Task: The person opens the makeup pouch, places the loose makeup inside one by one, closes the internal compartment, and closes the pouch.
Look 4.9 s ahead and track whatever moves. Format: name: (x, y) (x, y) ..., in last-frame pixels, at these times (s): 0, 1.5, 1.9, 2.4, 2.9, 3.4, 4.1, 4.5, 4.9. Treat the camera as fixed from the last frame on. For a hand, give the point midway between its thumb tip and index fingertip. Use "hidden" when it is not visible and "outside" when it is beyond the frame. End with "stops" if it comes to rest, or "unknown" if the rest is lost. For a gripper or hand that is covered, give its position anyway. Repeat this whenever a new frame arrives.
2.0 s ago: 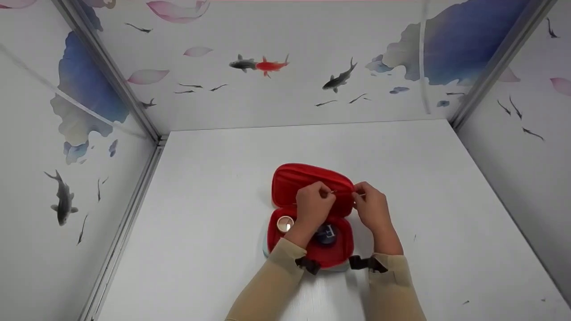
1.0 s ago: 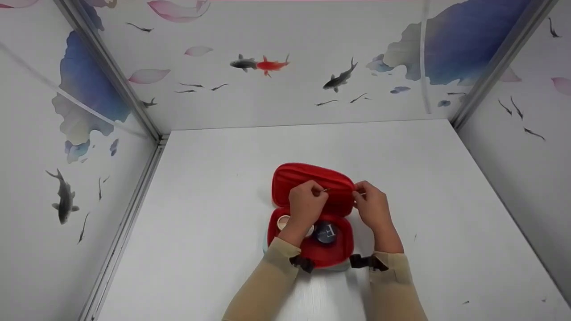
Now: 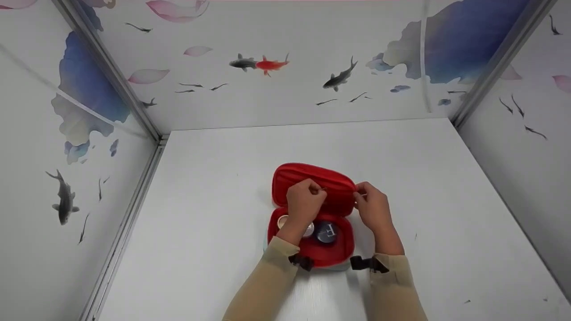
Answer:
left hand: (325, 192) (325, 189) (321, 189) (318, 189) (313, 188) (310, 187) (303, 186) (301, 185) (297, 185)

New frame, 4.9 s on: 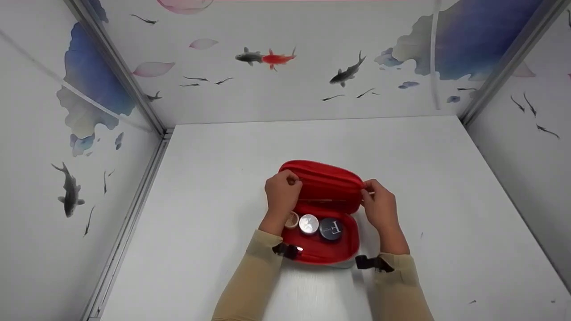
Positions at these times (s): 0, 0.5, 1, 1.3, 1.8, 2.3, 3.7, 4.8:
light blue makeup pouch with red lining: (318, 213) (318, 213) (318, 214) (318, 214) (318, 214) (317, 213) (328, 207) (332, 207)
left hand: (303, 181) (297, 181) (292, 179) (289, 179) (286, 179) (284, 176) (287, 206) (331, 195)
right hand: (364, 189) (365, 190) (365, 190) (365, 190) (364, 190) (366, 186) (374, 196) (366, 199)

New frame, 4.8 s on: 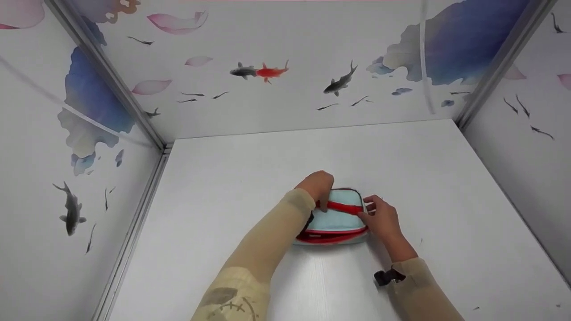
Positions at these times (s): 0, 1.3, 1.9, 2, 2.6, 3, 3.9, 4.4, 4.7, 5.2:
right hand: (364, 207) (356, 193) (356, 193) (357, 193) (358, 192) (359, 191) (367, 191) (369, 194) (371, 196) (374, 201)

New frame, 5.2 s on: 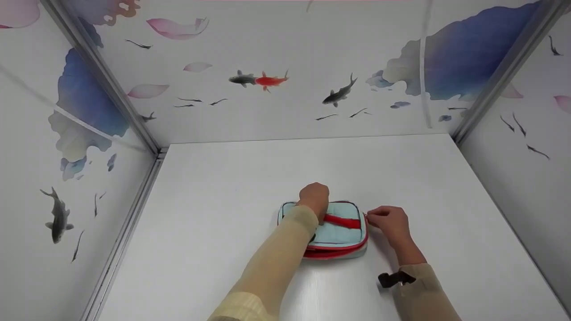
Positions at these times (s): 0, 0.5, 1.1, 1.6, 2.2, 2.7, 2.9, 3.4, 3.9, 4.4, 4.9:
right hand: (370, 214) (371, 217) (373, 223) (374, 227) (375, 232) (373, 235) (372, 236) (372, 237) (375, 232) (373, 236) (371, 241)

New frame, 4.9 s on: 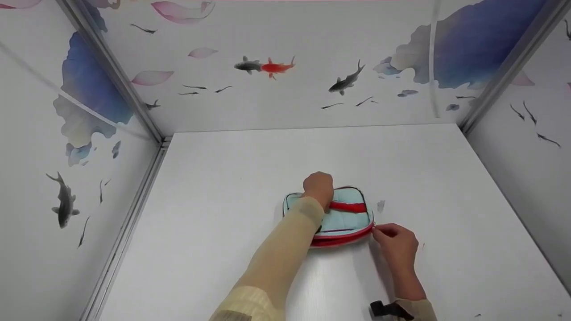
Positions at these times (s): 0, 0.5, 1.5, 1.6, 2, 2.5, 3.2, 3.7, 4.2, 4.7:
right hand: (378, 229) (374, 232) (371, 236) (371, 237) (369, 237) (363, 241) (360, 237) (356, 241) (354, 243) (351, 243)

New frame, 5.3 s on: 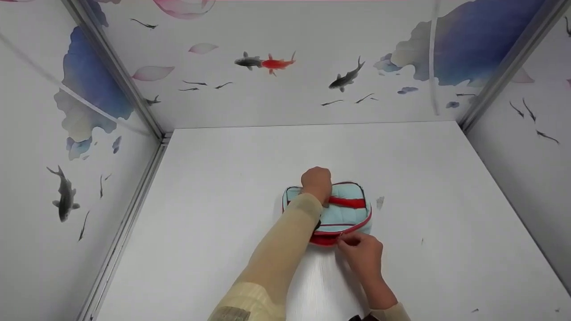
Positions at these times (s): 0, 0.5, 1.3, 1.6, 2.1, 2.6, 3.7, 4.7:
left hand: (331, 190) (330, 190) (330, 194) (329, 194) (329, 197) (328, 194) (317, 224) (325, 247)
right hand: (343, 239) (339, 242) (326, 242) (325, 241) (322, 239) (330, 237) (325, 193) (325, 198)

